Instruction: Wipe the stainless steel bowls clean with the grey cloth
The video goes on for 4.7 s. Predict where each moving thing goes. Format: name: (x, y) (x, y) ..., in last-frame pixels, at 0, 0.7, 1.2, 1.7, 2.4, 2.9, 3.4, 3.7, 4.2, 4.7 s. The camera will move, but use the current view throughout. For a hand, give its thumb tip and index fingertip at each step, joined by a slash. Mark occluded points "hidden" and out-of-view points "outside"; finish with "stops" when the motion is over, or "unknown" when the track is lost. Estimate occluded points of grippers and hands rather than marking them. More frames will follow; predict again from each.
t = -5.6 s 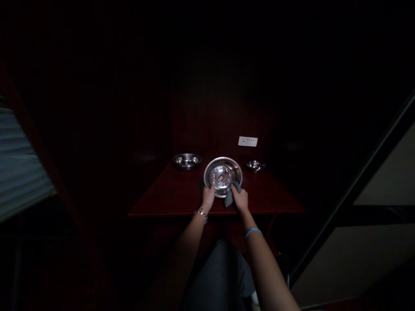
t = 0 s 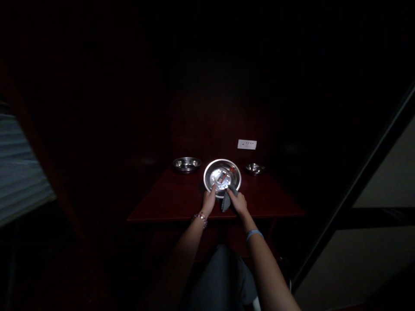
left hand: (215, 185)/(217, 183) (214, 184)/(218, 184) (216, 183)/(210, 178) (226, 189)/(219, 180) (218, 184)/(216, 180) (227, 191)/(223, 185) (209, 181)/(209, 177) (220, 186)/(216, 180) (220, 187)/(218, 182) (209, 182)/(212, 181)

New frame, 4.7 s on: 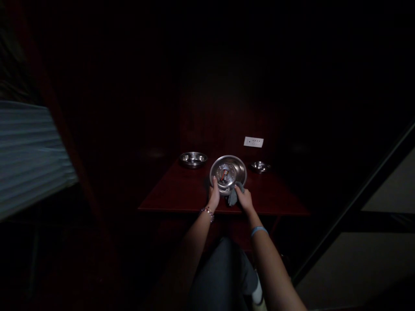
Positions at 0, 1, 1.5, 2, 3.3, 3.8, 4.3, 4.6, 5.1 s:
left hand: (215, 177)/(218, 176) (227, 183)/(224, 177) (222, 180)/(221, 177) (223, 181)/(223, 178) (221, 180)/(222, 178) (220, 180)/(221, 178) (222, 181)/(222, 179) stops

